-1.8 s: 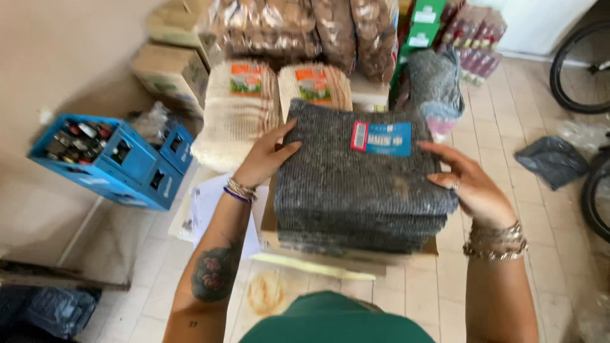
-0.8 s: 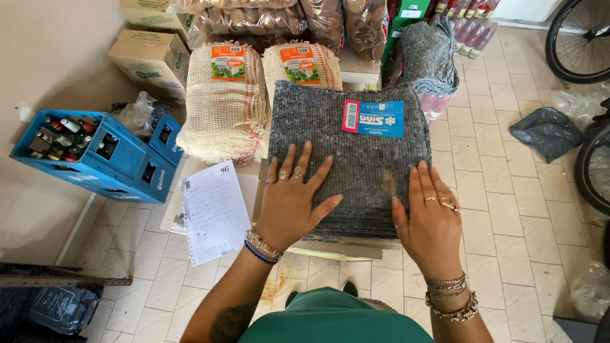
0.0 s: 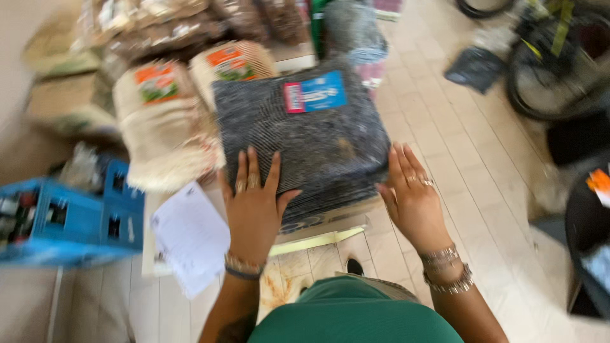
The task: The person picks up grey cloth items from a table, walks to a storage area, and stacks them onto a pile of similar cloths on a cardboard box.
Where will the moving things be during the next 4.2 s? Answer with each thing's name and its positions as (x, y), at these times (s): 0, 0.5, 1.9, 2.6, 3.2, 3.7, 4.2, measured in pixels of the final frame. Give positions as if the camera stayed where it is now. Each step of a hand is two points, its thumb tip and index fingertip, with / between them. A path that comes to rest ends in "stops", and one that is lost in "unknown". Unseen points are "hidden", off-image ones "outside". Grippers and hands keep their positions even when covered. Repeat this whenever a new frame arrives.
left hand: (302, 195)/(280, 157) (417, 257)/(427, 246) outside/(601, 272) outside outside outside outside
right hand: (376, 192)/(388, 160) outside outside outside outside outside outside

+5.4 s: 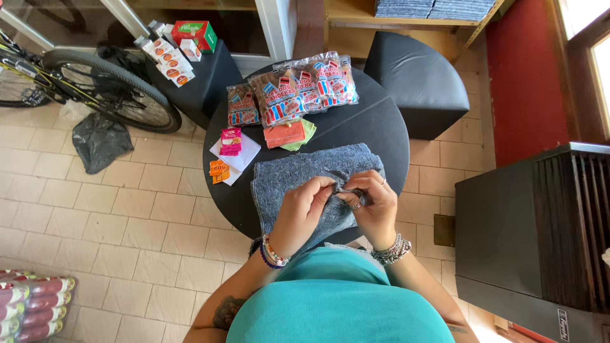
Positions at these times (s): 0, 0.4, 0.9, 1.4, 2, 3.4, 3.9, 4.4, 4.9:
grey cloth with blue label: (329, 208) (326, 204) (314, 155) (308, 143) (312, 189) (311, 190) (310, 185) (313, 186) (306, 175)
left hand: (329, 191)/(336, 186) (301, 225)/(306, 199) (263, 150)/(269, 149) (265, 195)/(273, 175) (281, 233)/(284, 215) (289, 213)/(284, 214) (279, 177)/(276, 178) (287, 171)/(283, 174) (274, 180)/(272, 180)
right hand: (338, 195)/(347, 192) (349, 182)/(355, 179) (363, 116)/(364, 117) (367, 179)/(358, 179) (336, 219)/(341, 210) (342, 201)/(346, 201) (337, 175)/(340, 177) (338, 174)/(344, 175) (334, 177)/(338, 174)

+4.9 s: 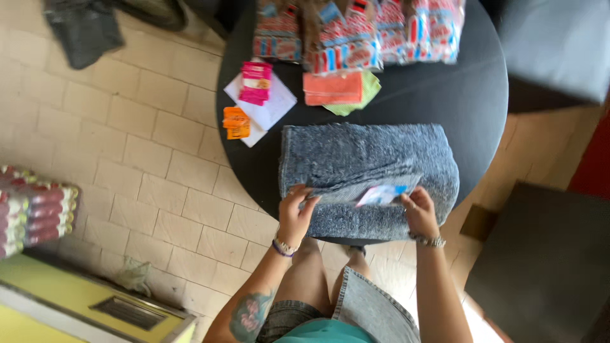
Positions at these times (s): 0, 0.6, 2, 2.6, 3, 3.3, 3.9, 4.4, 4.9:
grey cloth with blue label: (362, 189) (246, 332) outside outside outside outside outside stops
left hand: (320, 199)/(317, 197) outside outside outside outside outside outside outside outside
right hand: (400, 199)/(407, 197) (294, 303)/(281, 285) outside outside outside outside outside outside outside

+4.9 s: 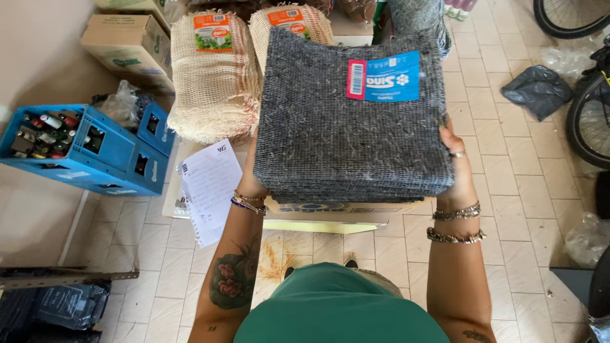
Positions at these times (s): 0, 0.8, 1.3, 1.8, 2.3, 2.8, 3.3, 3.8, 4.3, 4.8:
left hand: (263, 129)/(282, 126) (282, 203)/(269, 176) (294, 199)/(275, 170) (301, 195)/(272, 158) (299, 196)/(282, 163) (296, 195)/(285, 170) (291, 203)/(277, 180) (290, 206)/(270, 192) (371, 212)/(381, 203) (383, 211)/(395, 201)
right hand: (446, 122)/(428, 108) (408, 195)/(452, 170) (345, 186)/(335, 168) (326, 171)/(341, 141) (329, 193)/(332, 172) (332, 182)/(329, 171) (405, 183)/(419, 157) (414, 190)/(440, 185) (412, 195)/(409, 194) (411, 189)/(406, 193)

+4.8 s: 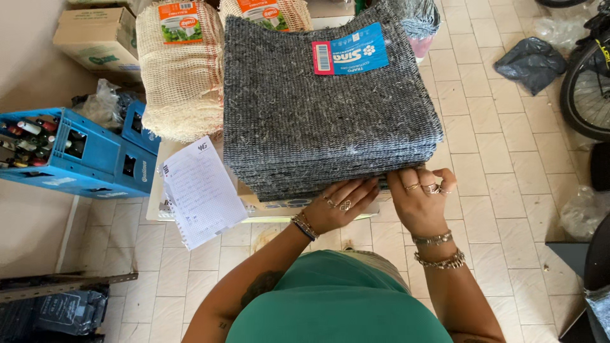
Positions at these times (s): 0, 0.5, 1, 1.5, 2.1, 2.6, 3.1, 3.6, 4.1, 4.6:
left hand: (369, 203)/(381, 192) (365, 204)/(374, 191) (366, 215)/(380, 207) (377, 214)/(388, 190) (390, 193)/(377, 181) (386, 196)/(378, 178) (357, 215)/(368, 189) (268, 186)/(230, 165) (282, 190)/(253, 164) (296, 200)/(258, 156)
right hand: (398, 177)/(393, 181) (400, 182)/(395, 189) (399, 182)/(395, 191) (393, 182)/(391, 182) (396, 189)/(392, 180) (399, 189)/(390, 176) (396, 182)/(399, 180) (411, 179)/(424, 170) (415, 181)/(428, 173) (418, 178)/(419, 200)

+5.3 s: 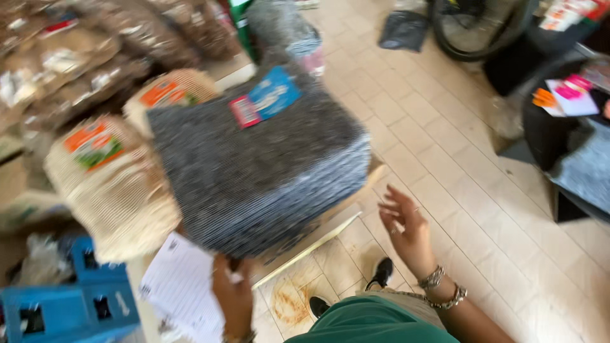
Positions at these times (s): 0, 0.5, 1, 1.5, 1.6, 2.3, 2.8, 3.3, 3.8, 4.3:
grey cloth: (586, 170) (586, 170) (586, 170) (586, 170) (586, 170) outside outside outside outside outside
left hand: (244, 263)/(231, 252) (396, 213)/(399, 207) (521, 221)/(511, 218) (582, 166)/(566, 168) (595, 164)/(573, 166) (577, 173)/(560, 179) (593, 177)/(581, 175) outside outside outside
right hand: (383, 218)/(389, 194) (463, 288)/(457, 269) (553, 292)/(556, 278) outside outside outside outside outside outside outside

